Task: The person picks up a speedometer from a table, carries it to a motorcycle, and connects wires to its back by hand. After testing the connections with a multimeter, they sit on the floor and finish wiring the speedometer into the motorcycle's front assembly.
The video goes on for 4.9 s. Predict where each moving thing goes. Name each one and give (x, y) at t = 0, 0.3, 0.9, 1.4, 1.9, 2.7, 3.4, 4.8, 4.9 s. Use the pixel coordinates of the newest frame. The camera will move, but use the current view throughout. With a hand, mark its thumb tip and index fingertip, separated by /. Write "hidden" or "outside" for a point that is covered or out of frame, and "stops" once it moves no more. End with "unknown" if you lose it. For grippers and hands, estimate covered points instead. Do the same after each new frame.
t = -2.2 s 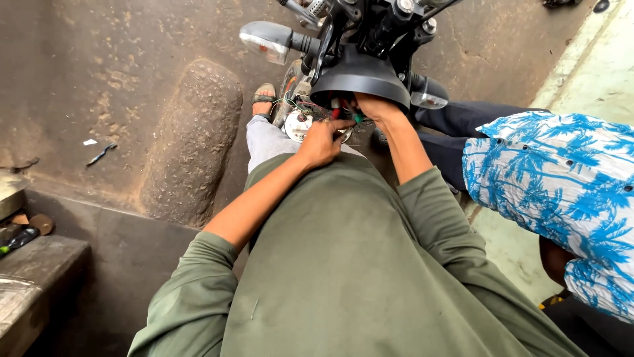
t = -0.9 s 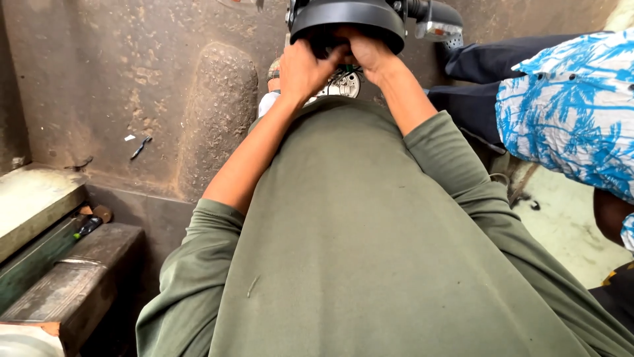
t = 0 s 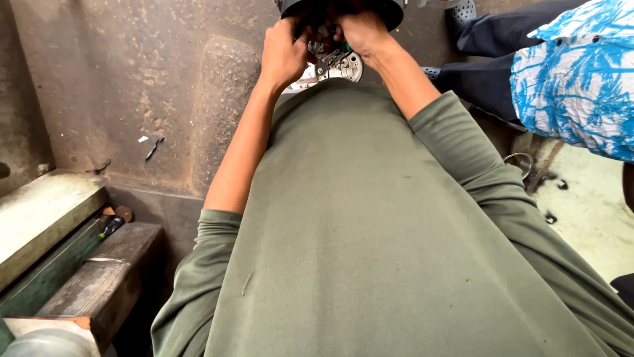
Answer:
left hand: (306, 26)/(314, 13) (309, 28)/(317, 17) (300, 33)/(311, 30) (301, 30)/(316, 27) (306, 31)/(313, 31) (308, 37)/(313, 35) (312, 26)/(316, 38) (292, 17)/(301, 21) (291, 20)/(300, 23)
right hand: (329, 8)/(326, 16) (329, 7)/(327, 19) (335, 25)/(333, 24) (336, 23)/(335, 21) (338, 29)/(336, 26) (340, 35)/(335, 21) (324, 46)/(321, 41) (355, 45)/(377, 38) (352, 45)/(377, 38)

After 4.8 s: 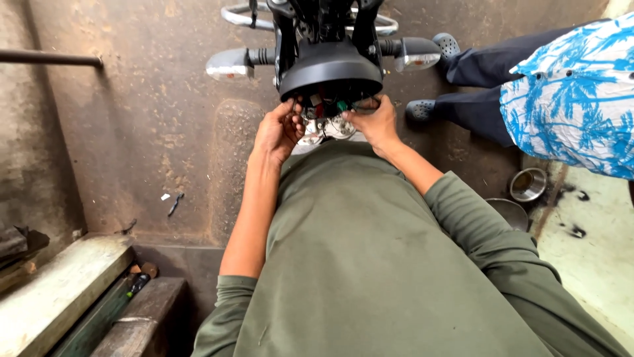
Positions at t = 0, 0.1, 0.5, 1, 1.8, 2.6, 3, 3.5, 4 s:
left hand: (290, 98)/(297, 100) (289, 101)/(297, 102) (294, 105)/(299, 106) (298, 109)/(303, 111) (304, 110)/(309, 112) (298, 109)/(305, 112) (301, 113)/(306, 117) (304, 115)/(310, 117) (305, 115)/(311, 119)
right hand: (346, 112)/(365, 103) (344, 112)/(365, 103) (353, 113)/(360, 105) (354, 114)/(353, 116) (362, 103)/(365, 107) (365, 102)/(368, 98) (366, 107)/(369, 102) (296, 60)/(301, 59) (206, 8)/outside

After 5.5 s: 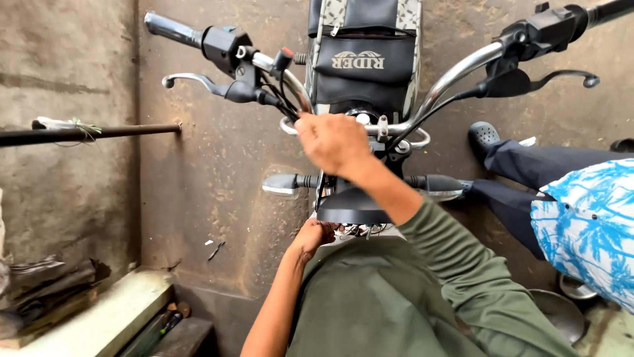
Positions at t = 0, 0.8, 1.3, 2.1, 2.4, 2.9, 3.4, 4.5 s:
bunch of wires with red and green connectors: (339, 227) (348, 224) (347, 224) (347, 222) (348, 223) (345, 221) (346, 224) (351, 218)
left hand: (336, 223)/(340, 227) (340, 222)/(342, 226) (340, 221)/(340, 226) (336, 220)/(338, 224) (336, 221)/(339, 225) (325, 218)/(331, 220) (328, 220)/(335, 221) (335, 211)/(343, 211)
right hand: (300, 125)/(300, 127) (320, 143)/(328, 135) (325, 142)/(323, 137) (323, 128)/(329, 128) (323, 126)/(332, 128) (357, 131)/(358, 127) (348, 138)/(347, 138) (359, 222)/(358, 219)

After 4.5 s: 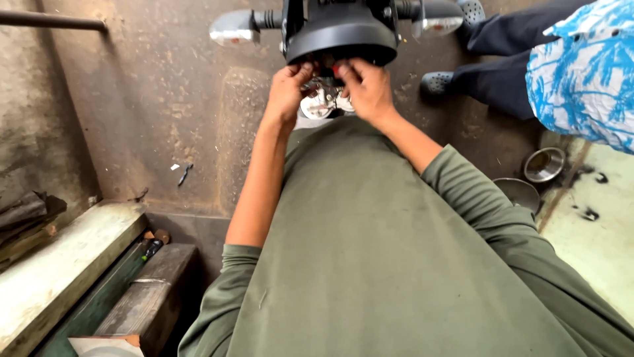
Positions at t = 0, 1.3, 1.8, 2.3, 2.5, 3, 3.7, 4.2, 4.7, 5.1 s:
bunch of wires with red and green connectors: (329, 71) (330, 75) (328, 74) (325, 78) (323, 80) (321, 77) (316, 77) (317, 74) stops
right hand: (340, 71)/(338, 72) (341, 79)/(345, 65) (339, 66)/(339, 53) (335, 70)/(332, 65) (333, 75)/(329, 64) (332, 80)/(324, 70) (327, 83)/(321, 73) (331, 78)/(327, 52) (324, 75)/(322, 63) (328, 58)/(325, 64)

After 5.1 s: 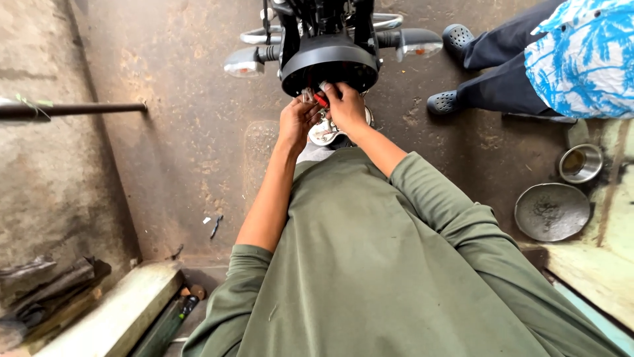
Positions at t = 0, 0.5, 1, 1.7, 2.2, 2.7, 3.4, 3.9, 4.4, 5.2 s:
left hand: (308, 102)/(312, 99) (323, 102)/(316, 96) (319, 104)/(316, 93) (324, 108)/(314, 92) (319, 106)/(316, 92) (316, 107)/(316, 97) (318, 110)/(317, 106) (320, 109)/(319, 98) (335, 143)/(325, 129) (319, 285)/(311, 281)
right hand: (325, 85)/(324, 92) (332, 80)/(329, 96) (334, 77)/(331, 92) (329, 82)/(327, 92) (338, 76)/(334, 91) (336, 101)/(329, 104) (379, 168)/(385, 165) (388, 176)/(391, 173) (427, 191)/(428, 189) (350, 204)/(353, 199)

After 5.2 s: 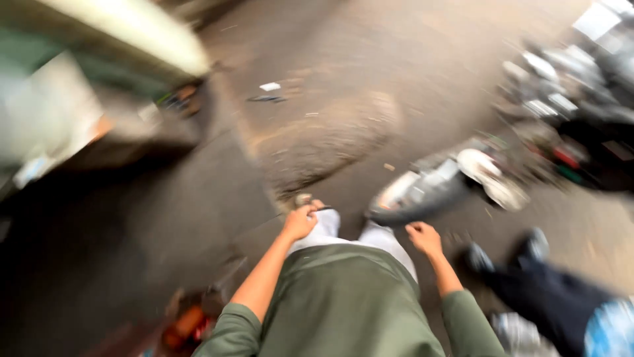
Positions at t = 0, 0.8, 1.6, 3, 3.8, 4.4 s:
left hand: (319, 223)/(316, 214) (194, 295)/(194, 295) outside outside outside outside
right hand: (407, 226)/(409, 226) (217, 167)/(220, 163) (46, 234)/(55, 230) outside outside outside

